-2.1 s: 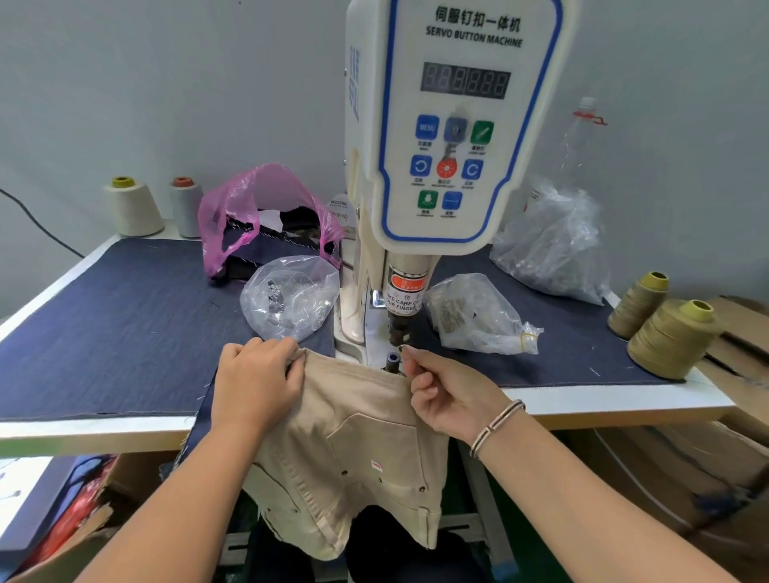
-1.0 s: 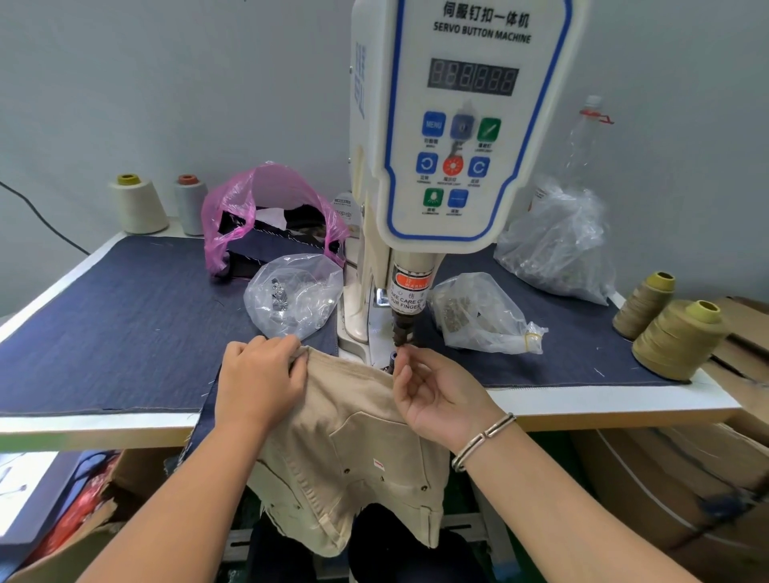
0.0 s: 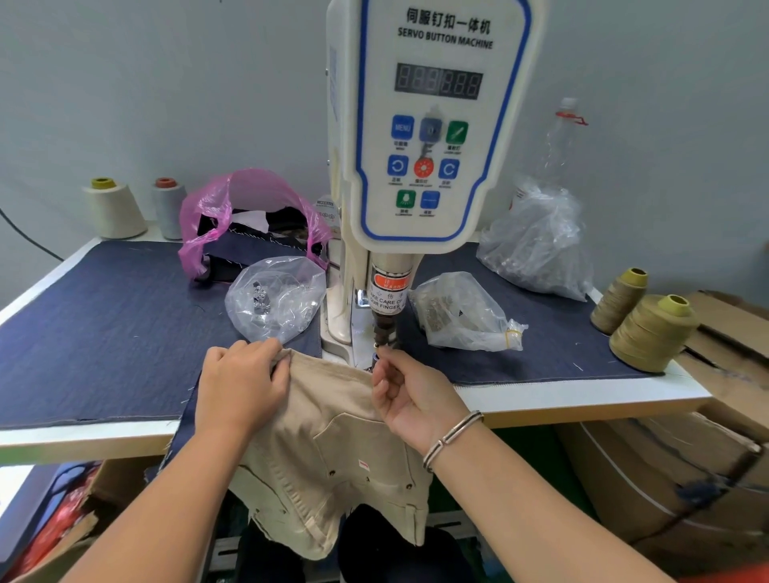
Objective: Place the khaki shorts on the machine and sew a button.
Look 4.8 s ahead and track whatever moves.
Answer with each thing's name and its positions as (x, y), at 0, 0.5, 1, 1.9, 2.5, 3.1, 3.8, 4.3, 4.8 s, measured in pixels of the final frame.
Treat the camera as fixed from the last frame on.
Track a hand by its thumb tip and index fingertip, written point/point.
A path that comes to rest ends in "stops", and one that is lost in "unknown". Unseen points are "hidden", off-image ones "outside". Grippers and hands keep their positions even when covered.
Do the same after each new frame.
khaki shorts: (333, 447) (333, 447) (334, 447) (334, 445) (323, 452) (308, 454) (328, 454) (337, 448) (337, 447)
left hand: (282, 357)/(269, 374) (282, 356)/(269, 374) (283, 356)/(268, 375) (281, 358)/(270, 374) (283, 362)/(284, 352) (278, 360)/(280, 365) (277, 363)/(278, 361) (279, 362)/(274, 368) (280, 361)/(275, 366)
right hand: (369, 351)/(372, 359) (359, 349)/(358, 354) (371, 349)/(369, 357) (379, 340)/(374, 345) (275, 305)/(270, 306) (271, 300)/(266, 297) (272, 356)/(275, 361) (385, 352)/(387, 353) (382, 350)/(387, 356)

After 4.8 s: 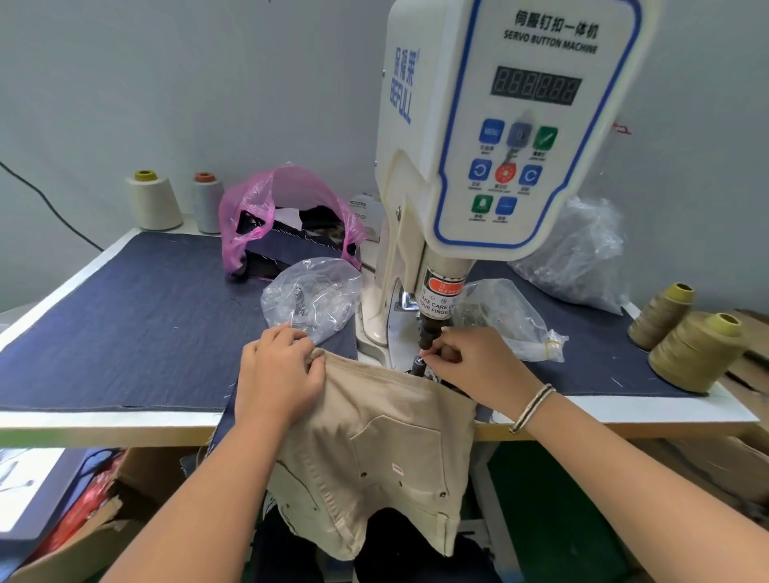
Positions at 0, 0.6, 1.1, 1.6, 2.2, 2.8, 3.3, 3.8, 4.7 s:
khaki shorts: (370, 450) (369, 449) (361, 443) (338, 413) (356, 448) (361, 453) (354, 457) (362, 454) (370, 450)
navy denim strip: (286, 248) (286, 248) (286, 248) (283, 250) (255, 243) (354, 391) (353, 391) (375, 402) (365, 379)
left hand: (317, 360)/(310, 364) (319, 360)/(311, 363) (319, 366)/(315, 367) (324, 376)/(319, 373) (319, 348)/(314, 352) (327, 349)/(315, 353) (328, 371)/(304, 382) (320, 375)/(302, 376) (292, 374)/(275, 381)
right hand: (422, 355)/(428, 361) (396, 390)/(390, 399) (285, 250)/(282, 245) (301, 248)/(308, 239) (262, 226)/(256, 234) (378, 376)/(390, 383) (371, 404)/(389, 404) (442, 418)/(453, 419) (441, 366)/(445, 377)

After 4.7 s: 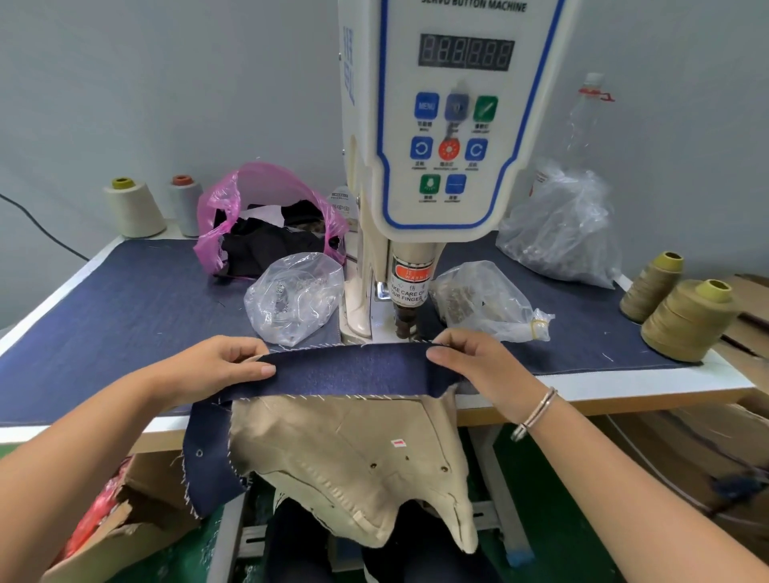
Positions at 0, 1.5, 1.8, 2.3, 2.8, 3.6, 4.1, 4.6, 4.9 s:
navy denim strip: (348, 371) (338, 361) (348, 372) (384, 396) stops
small metal button: hidden (400, 350) (412, 370) (428, 404) stops
left hand: (275, 372)/(258, 380) (264, 375)/(268, 374) (272, 377)/(272, 376) (309, 364)/(315, 369) stops
right hand: (423, 354)/(425, 364) (424, 334)/(434, 334) (440, 354)/(451, 349) (500, 299)/(499, 305) (461, 298)/(464, 298) (464, 308)/(461, 301) (469, 302)/(473, 315) (469, 304)/(474, 313) (465, 300)/(462, 295)

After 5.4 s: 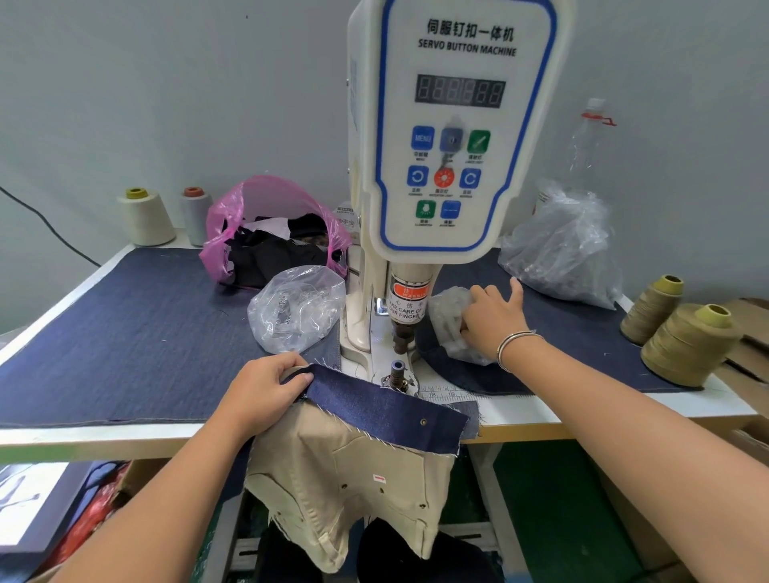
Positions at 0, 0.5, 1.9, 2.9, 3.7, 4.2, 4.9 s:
navy denim strip: (380, 411) (380, 411) (379, 410) (379, 410) (377, 410) (378, 412) (347, 408)
right hand: (468, 321)/(468, 319) (469, 315)/(474, 325) (416, 357)/(423, 358) (455, 357)/(457, 359) (398, 355)/(401, 363) (399, 354)/(394, 359) (292, 317)/(288, 325)

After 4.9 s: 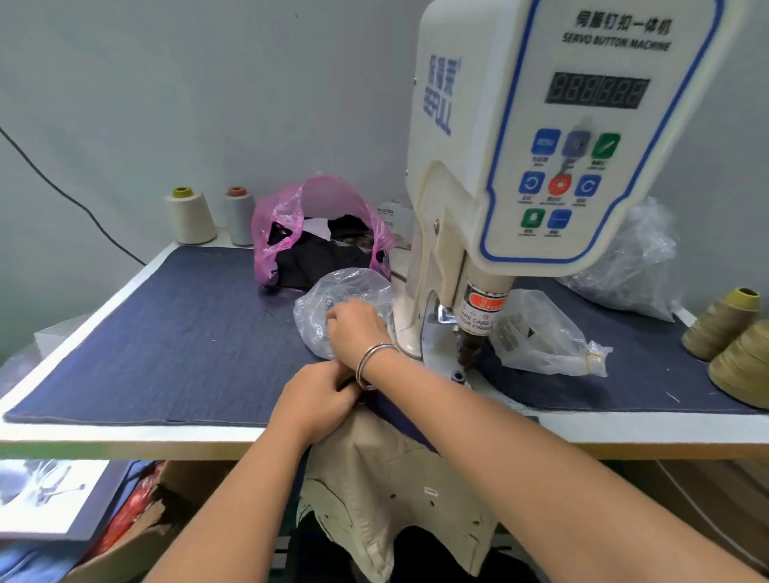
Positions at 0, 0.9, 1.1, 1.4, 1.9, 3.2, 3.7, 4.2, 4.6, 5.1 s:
navy denim strip: (400, 417) (378, 406) (379, 407) (378, 407) (379, 407) (380, 408) (380, 409) (379, 408) (416, 418) (431, 425)
right hand: (341, 321)/(335, 328) (339, 315)/(336, 313) (337, 315)/(337, 314) (336, 313)/(337, 315) (334, 317)/(337, 314) (333, 317)/(333, 318) (331, 316)/(331, 319) (331, 318)/(330, 322) (421, 396)/(422, 402) (459, 372)/(465, 376)

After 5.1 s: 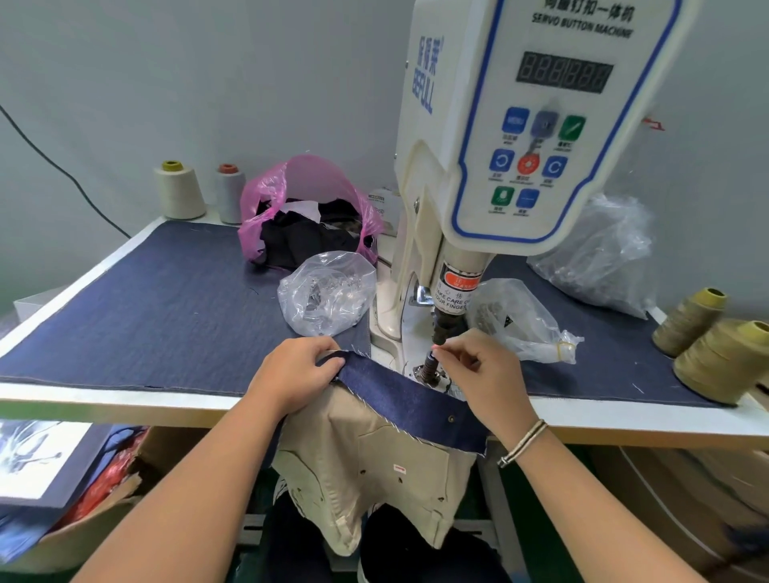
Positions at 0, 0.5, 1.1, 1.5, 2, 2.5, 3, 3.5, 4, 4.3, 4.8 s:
khaki shorts: (370, 454) (370, 455) (359, 455) (366, 449) (463, 446) (463, 445) (463, 441) (446, 439) (411, 441) (394, 451) (243, 404)
navy denim strip: (406, 404) (405, 404) (388, 404) (405, 395) (469, 359) (474, 360) (471, 359) (457, 368) (429, 378) (353, 334) (309, 237)
small metal button: (451, 418) (452, 420) hidden hidden hidden hidden hidden hidden (493, 402) (383, 322) hidden
small metal button: hidden hidden hidden hidden hidden hidden (430, 355) (395, 346) (351, 336) hidden hidden
left hand: (337, 359)/(341, 362) (339, 358)/(341, 362) (339, 364)/(335, 373) (365, 368)/(353, 368) (413, 362)/(399, 359) (413, 350)/(405, 355) (406, 350)/(402, 356) (396, 358)/(383, 366) (360, 333)/(344, 346) (311, 274)/(331, 295) (238, 321)/(258, 302)
right hand: (434, 353)/(440, 356) (434, 354)/(437, 354) (427, 419)/(444, 400) (450, 411)/(462, 431) (523, 357)/(519, 368) (532, 360)/(520, 366) (529, 360)/(517, 364) (519, 362)/(500, 362) (497, 404)/(471, 398) (385, 335)/(366, 321) (314, 228)/(310, 220)

